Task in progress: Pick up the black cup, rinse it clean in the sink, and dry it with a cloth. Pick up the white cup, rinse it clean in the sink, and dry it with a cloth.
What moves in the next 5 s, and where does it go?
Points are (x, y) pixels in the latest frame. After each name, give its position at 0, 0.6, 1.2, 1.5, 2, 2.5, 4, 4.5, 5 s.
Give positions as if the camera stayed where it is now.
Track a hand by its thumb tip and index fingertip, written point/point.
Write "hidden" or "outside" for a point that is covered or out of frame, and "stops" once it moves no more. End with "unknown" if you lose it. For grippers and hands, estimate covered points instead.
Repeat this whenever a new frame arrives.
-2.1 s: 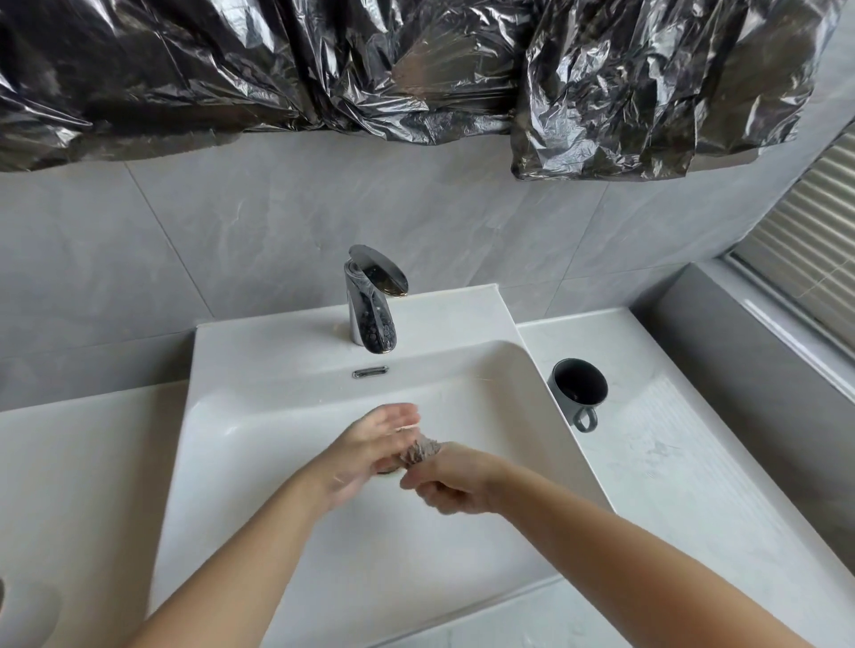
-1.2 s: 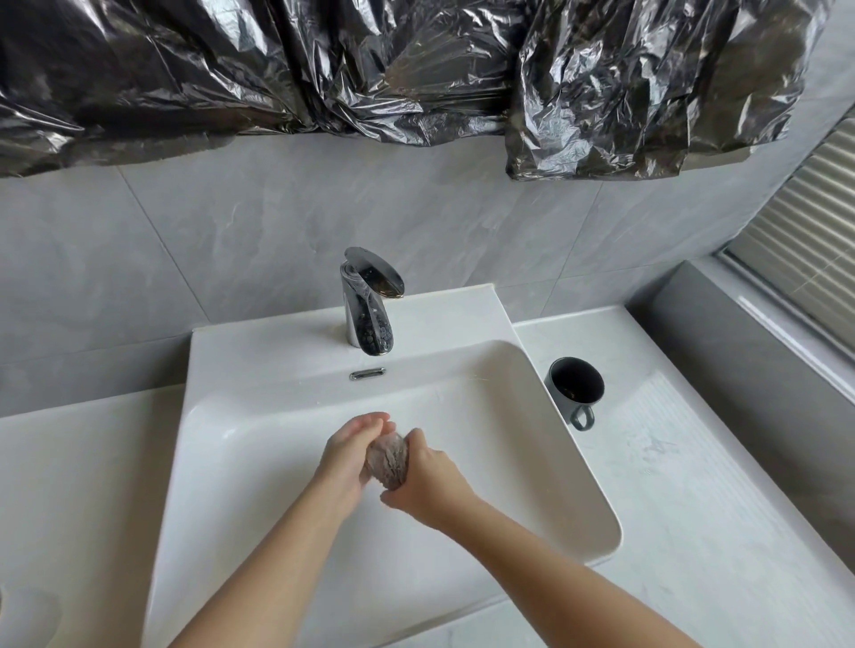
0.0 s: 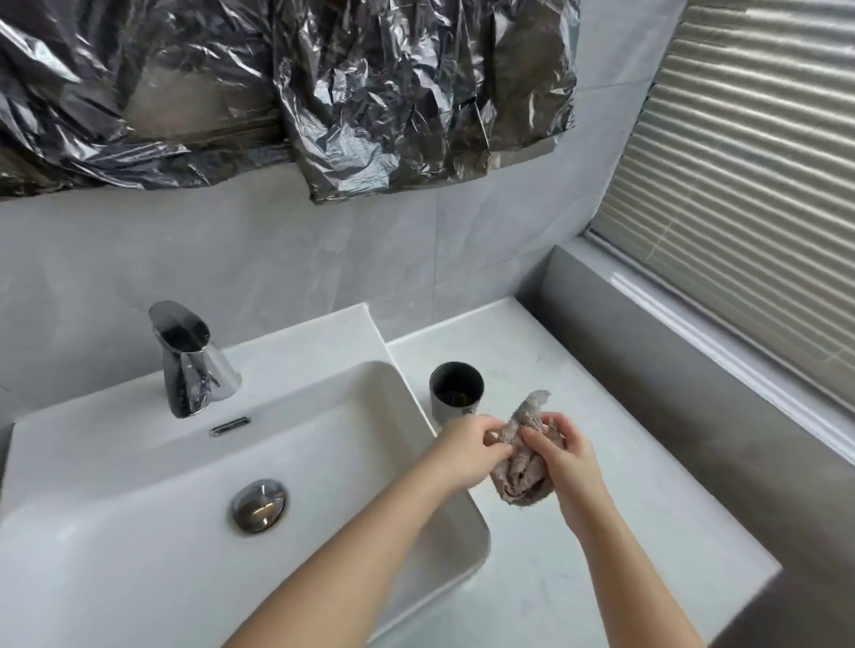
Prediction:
grey cloth: (524, 457) (555, 491) stops
white mug: outside outside outside outside outside outside (296, 498) (289, 450) (279, 440)
chrome faucet lever: (179, 325) (179, 325) (179, 325) (179, 325) (179, 325) (179, 325) (179, 325) (179, 325) (199, 312)
left hand: (510, 445)/(511, 435) (448, 460)/(460, 447) outside outside outside outside (219, 543)/(228, 506) (177, 380)/(158, 333) (184, 337)/(189, 322)
right hand: (521, 434)/(525, 427) (495, 467)/(499, 440) outside outside/(188, 630) outside/(183, 631) outside/(190, 633) (243, 521)/(275, 461) (276, 438)/(258, 459) (264, 426)/(230, 456)

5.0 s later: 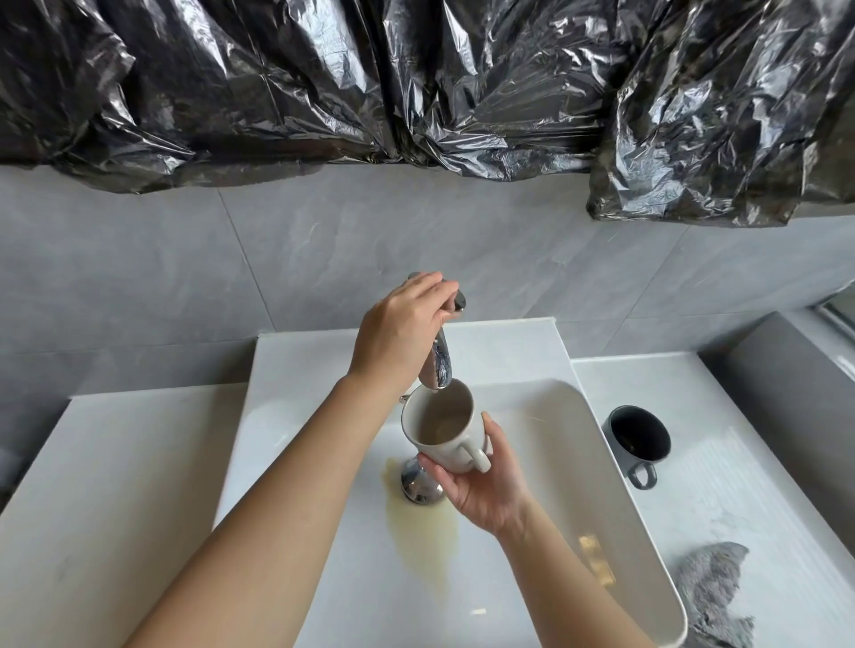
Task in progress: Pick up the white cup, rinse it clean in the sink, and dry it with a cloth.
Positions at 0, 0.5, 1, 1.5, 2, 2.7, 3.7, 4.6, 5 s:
white mug: (445, 424) (451, 423) (443, 435) (447, 436) (450, 436) (439, 441) (443, 435) (441, 449) (441, 445)
left hand: (442, 314)/(448, 302) (375, 390)/(388, 387) (426, 473)/(423, 470) (405, 474)/(406, 483) (426, 482)/(429, 474) (406, 472)/(420, 477) (450, 469)/(433, 466) (432, 498)/(439, 475) (418, 475)/(430, 469)
right hand: (469, 414)/(425, 429) (477, 410)/(435, 426) (471, 415)/(430, 422) (468, 426)/(436, 424) (477, 432)/(431, 432) (470, 423)/(429, 427) (463, 421)/(423, 429) (465, 432)/(420, 437) (454, 418)/(431, 428)

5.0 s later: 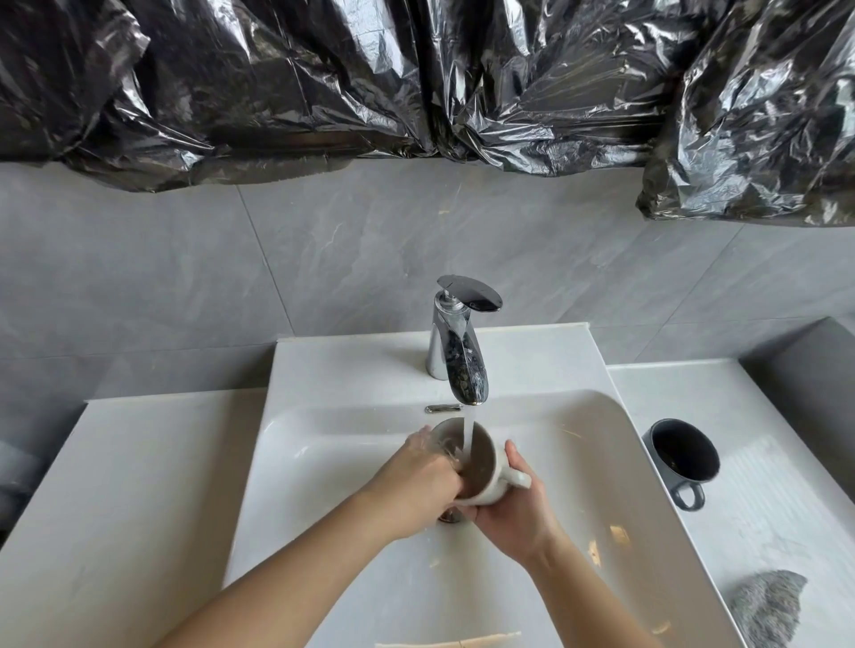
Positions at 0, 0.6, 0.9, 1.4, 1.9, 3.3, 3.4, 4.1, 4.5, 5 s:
white mug: (472, 461) (477, 452) (473, 455) (469, 456) (465, 454) (468, 460) (469, 462) (464, 464) (456, 468) (463, 469)
left hand: (447, 493)/(459, 486) (488, 519)/(458, 509) (464, 518)/(458, 494) (474, 498)/(459, 482) (475, 496)/(466, 462) (492, 498)/(465, 500) (490, 510)/(472, 504) (469, 453)/(474, 442) (455, 472)/(463, 441) (464, 461)/(480, 455)
right hand: (487, 434)/(458, 440) (500, 448)/(460, 439) (481, 458)/(467, 442) (476, 458)/(455, 445) (499, 442)/(449, 441) (501, 449)/(449, 452) (499, 444)/(450, 454) (485, 441)/(469, 434) (458, 439)/(450, 442) (474, 437)/(462, 443)

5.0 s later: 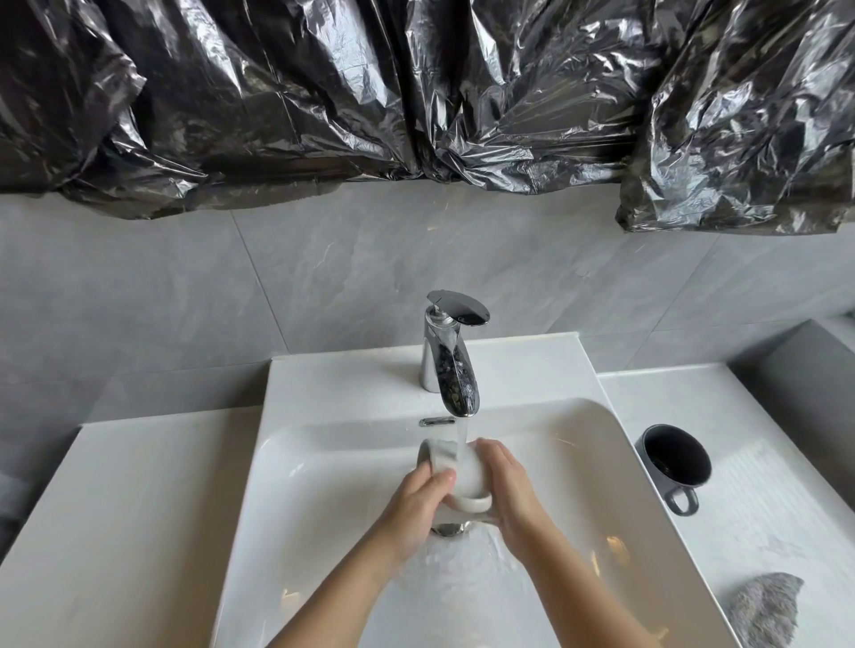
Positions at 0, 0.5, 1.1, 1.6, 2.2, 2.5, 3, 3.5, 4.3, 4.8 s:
left hand: (459, 473)/(474, 467) (451, 441)/(462, 464) (431, 437)/(451, 466) (404, 420)/(437, 452) (442, 426)/(450, 442) (452, 428)/(443, 440) (460, 430)/(445, 466) (450, 439)/(433, 472) (457, 432)/(434, 430) (456, 430)/(450, 442)
right hand: (469, 448)/(456, 455) (476, 455)/(462, 448) (474, 441)/(451, 456) (469, 466)/(473, 447) (495, 442)/(458, 455) (496, 450)/(457, 462) (505, 439)/(459, 448) (488, 442)/(460, 455) (489, 439)/(445, 450) (486, 437)/(450, 444)

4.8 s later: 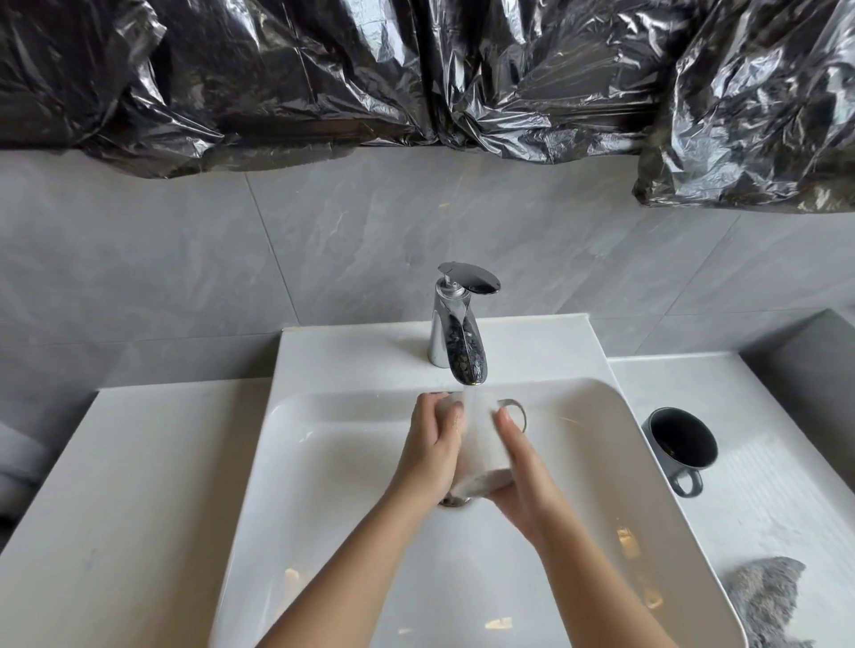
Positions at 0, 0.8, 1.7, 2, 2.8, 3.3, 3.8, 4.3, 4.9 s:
white mug: (476, 444) (444, 445) (464, 434) (472, 430) (471, 423) (468, 480) (465, 472) (481, 487) (502, 505)
left hand: (462, 400)/(457, 412) (416, 412)/(440, 420) (485, 484)/(455, 397) (493, 476)/(462, 397) (491, 468)/(457, 392) (466, 517)/(473, 427) (433, 466)/(486, 472) (477, 512)/(487, 439) (527, 544)/(486, 459)
right hand: (492, 409)/(456, 416) (479, 405)/(462, 399) (484, 405)/(469, 424) (515, 356)/(521, 283) (530, 359)/(482, 298) (480, 434)/(463, 451) (482, 447)/(473, 424) (500, 443)/(477, 433) (739, 542)/(723, 516)

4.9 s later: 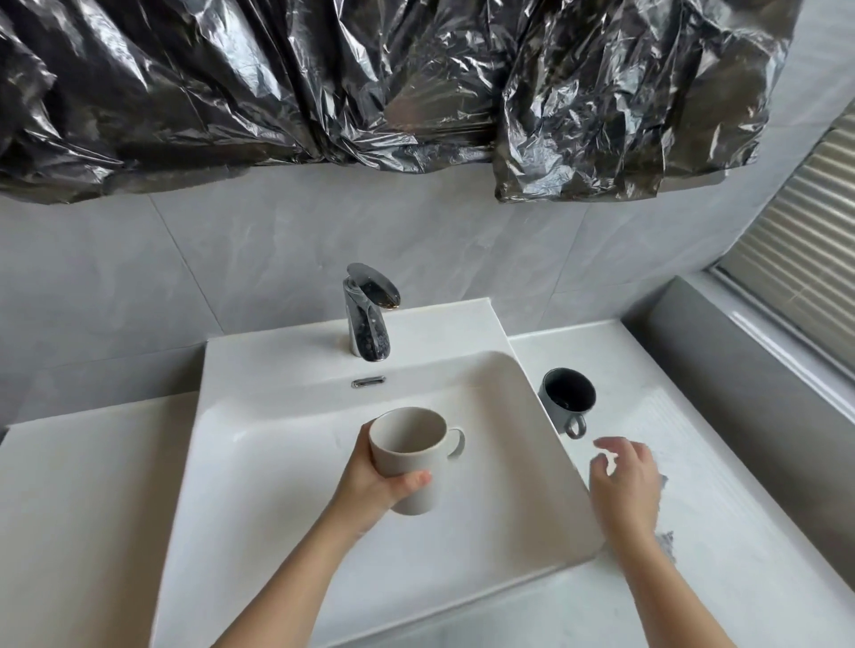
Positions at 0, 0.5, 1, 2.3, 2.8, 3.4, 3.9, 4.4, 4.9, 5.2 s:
grey cloth: (663, 534) (634, 496) (466, 427) (381, 452) (386, 474) (374, 450) (364, 430) (368, 438) (373, 447) (376, 453)
white mug: (412, 458) (410, 456) (401, 456) (346, 454) (350, 462) (356, 459) (352, 437) (357, 427) (347, 425) (352, 435)
left hand: (429, 482)/(400, 425) (428, 477)/(400, 424) (414, 499)/(396, 420) (330, 424)/(361, 440) (345, 424)/(367, 447) (352, 420)/(369, 445) (315, 394)/(373, 433) (314, 389)/(365, 404) (293, 396)/(355, 406) (332, 395)/(356, 404)
right hand: (604, 461)/(594, 444) (617, 491)/(621, 479) (461, 443)/(466, 385) (376, 453)/(357, 441) (397, 472)/(372, 463) (344, 504)/(346, 500) (369, 469)/(354, 460) (368, 457)/(370, 461) (358, 455)/(365, 471) (350, 478)/(338, 467)

